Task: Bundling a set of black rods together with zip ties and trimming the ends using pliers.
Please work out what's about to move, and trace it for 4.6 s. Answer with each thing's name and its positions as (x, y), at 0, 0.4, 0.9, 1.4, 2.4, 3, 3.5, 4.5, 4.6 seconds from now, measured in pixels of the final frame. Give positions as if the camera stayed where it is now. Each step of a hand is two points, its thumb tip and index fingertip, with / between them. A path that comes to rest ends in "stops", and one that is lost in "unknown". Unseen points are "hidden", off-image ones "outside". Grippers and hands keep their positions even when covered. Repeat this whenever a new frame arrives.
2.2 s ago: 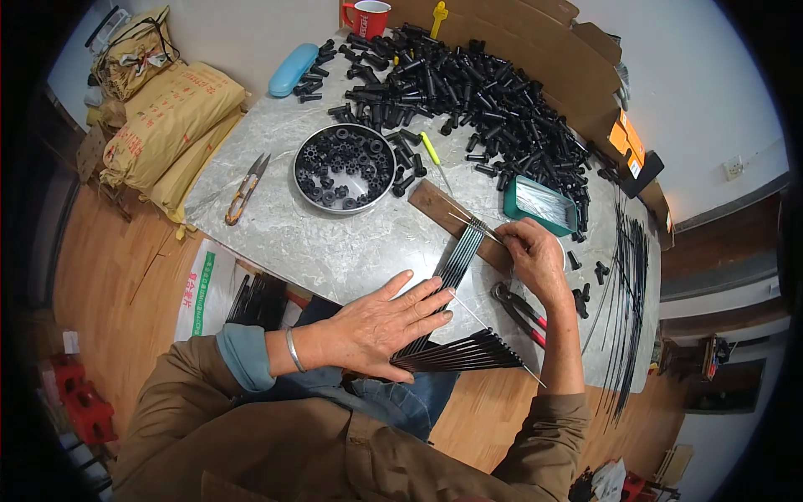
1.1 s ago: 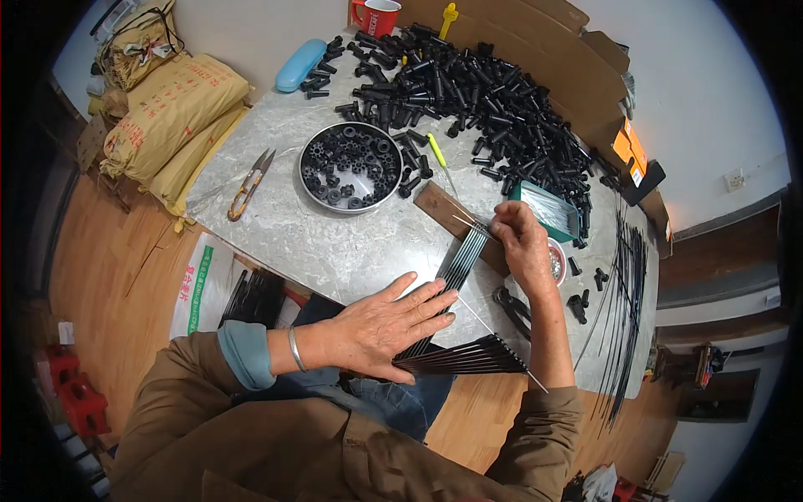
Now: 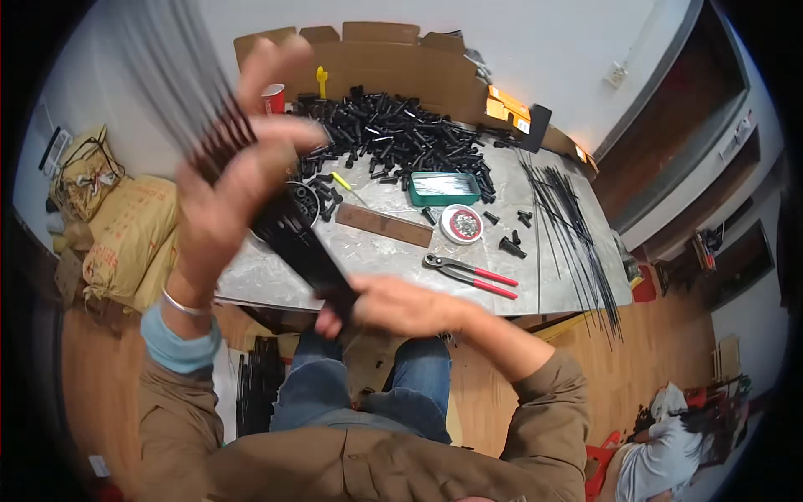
bundle of black rods threaded on wire: (279, 226) (362, 374) (376, 330) (365, 339) (371, 405) (376, 401) (373, 396) (381, 368) (383, 370)
left hand: (297, 190)/(315, 167) (356, 383)/(352, 351) (379, 339)/(380, 350) (362, 357)/(372, 358) (391, 348)/(401, 340) (389, 349)/(399, 342) (388, 359)/(399, 335) (340, 143)/(327, 135) (332, 138)/(324, 133)
right hand: (343, 317)/(328, 307) (377, 383)/(385, 388) (358, 426)/(352, 403) (351, 411)/(350, 405) (447, 324)/(426, 307) (422, 337)/(422, 344) (376, 364)/(367, 353) (384, 350)/(373, 349) (386, 352)/(373, 350)

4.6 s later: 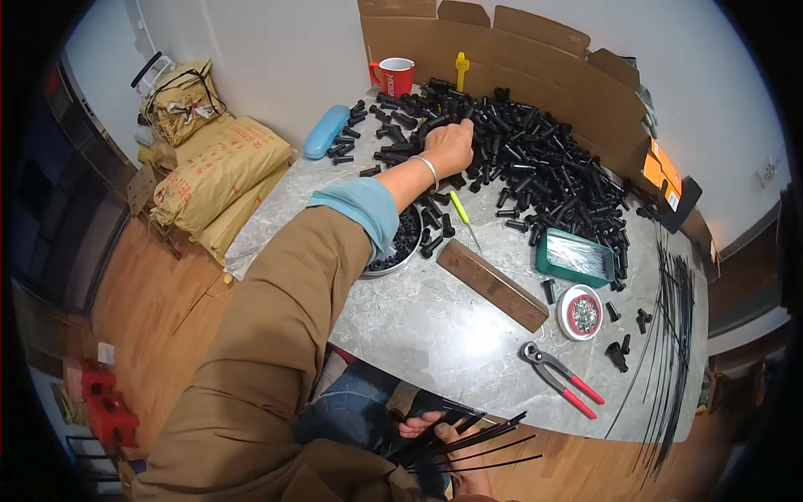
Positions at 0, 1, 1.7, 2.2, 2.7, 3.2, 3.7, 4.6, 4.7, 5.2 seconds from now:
bundle of black rods threaded on wire: (424, 443) (415, 457) (383, 470) (383, 469) (382, 469) (381, 470) (378, 473) (384, 468) (384, 467) (393, 462)
black plastic tubular runner: (468, 125) (514, 298) (394, 379) (395, 375) (400, 375) (400, 377) (397, 379) (376, 402) stops
left hand: (470, 147)/(462, 137) (520, 332)/(528, 317) (417, 396)/(428, 386) (422, 393)/(426, 383) (426, 396)/(426, 384) (429, 401)/(428, 390) (429, 407)/(429, 398) (407, 419)/(414, 403) (408, 419)/(413, 404) (404, 413)/(416, 400)
right hand: (437, 427)/(425, 417) (442, 426)/(432, 416) (415, 432)/(405, 422) (415, 431)/(407, 423) (413, 432)/(407, 418) (413, 431)/(407, 423) (408, 433)/(406, 426) (407, 431)/(402, 422) (406, 431)/(402, 421) (399, 430)/(393, 420)

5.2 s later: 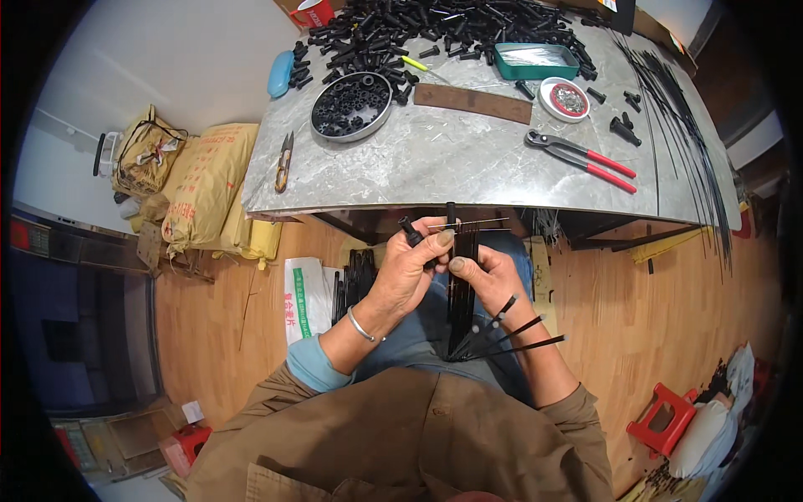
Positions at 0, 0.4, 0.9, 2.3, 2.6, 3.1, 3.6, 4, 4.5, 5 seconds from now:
black plastic tubular runner: (413, 235) (415, 242) (415, 243) (458, 192) (460, 193) (461, 188) stops
left hand: (445, 235)/(452, 224) (450, 239)/(452, 225) (449, 245)/(459, 232) (466, 189)/(480, 187) (470, 194)/(487, 189) (468, 188)/(484, 176) (473, 191)/(486, 176) (460, 184)/(480, 174) (463, 177)/(477, 172) (469, 180)/(479, 177)
right hand: (451, 262)/(443, 258) (454, 260)/(443, 261) (453, 267)/(444, 274) (454, 251)/(460, 241) (455, 248)/(460, 241) (458, 244)/(460, 239) stops

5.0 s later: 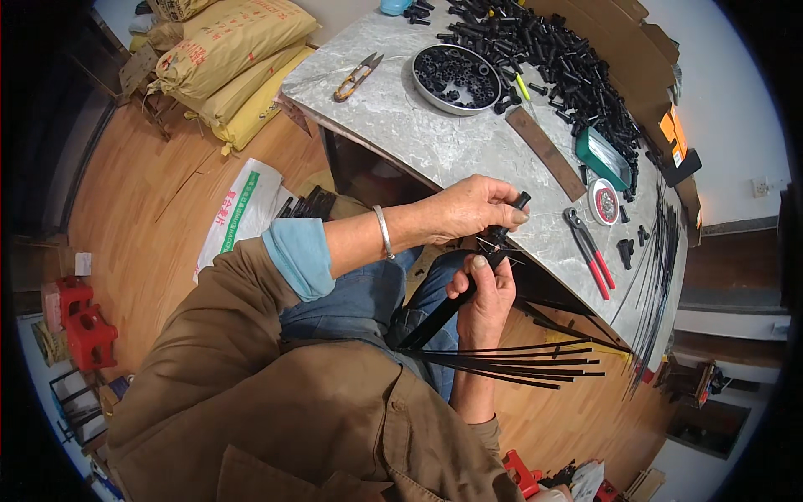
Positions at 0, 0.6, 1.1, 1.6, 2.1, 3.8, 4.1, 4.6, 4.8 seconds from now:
bundle of black rods threaded on wire: (442, 314) (442, 313) (442, 313) (444, 314) (445, 312) (458, 305) (458, 312) stops
black plastic tubular runner: (511, 213) (510, 212) (506, 214) (507, 216) (508, 220) (504, 226) (506, 239) stops
left hand: (527, 219)/(526, 218) (518, 216)/(525, 215) (513, 218)/(522, 217) (511, 221)/(521, 219) (512, 217)/(521, 224) (488, 263)/(497, 242) (490, 274)/(501, 252) stops
right hand: (480, 256)/(481, 251) (479, 254)/(480, 252) (479, 254)/(479, 252) (480, 256)/(480, 251) (482, 258)/(478, 251) (470, 269)/(464, 273) (473, 278)/(463, 277) (471, 275)/(466, 279) (472, 277)/(467, 283)

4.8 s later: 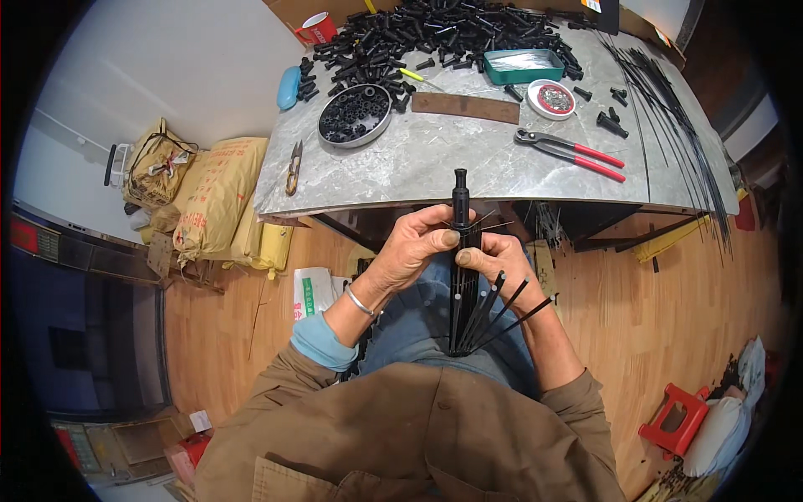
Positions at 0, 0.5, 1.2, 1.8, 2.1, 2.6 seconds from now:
right hand: (456, 254)/(461, 261) (471, 256)/(455, 250) (471, 251)/(448, 234) (461, 248)/(453, 237) (468, 250)/(453, 243) (477, 250)/(450, 227)

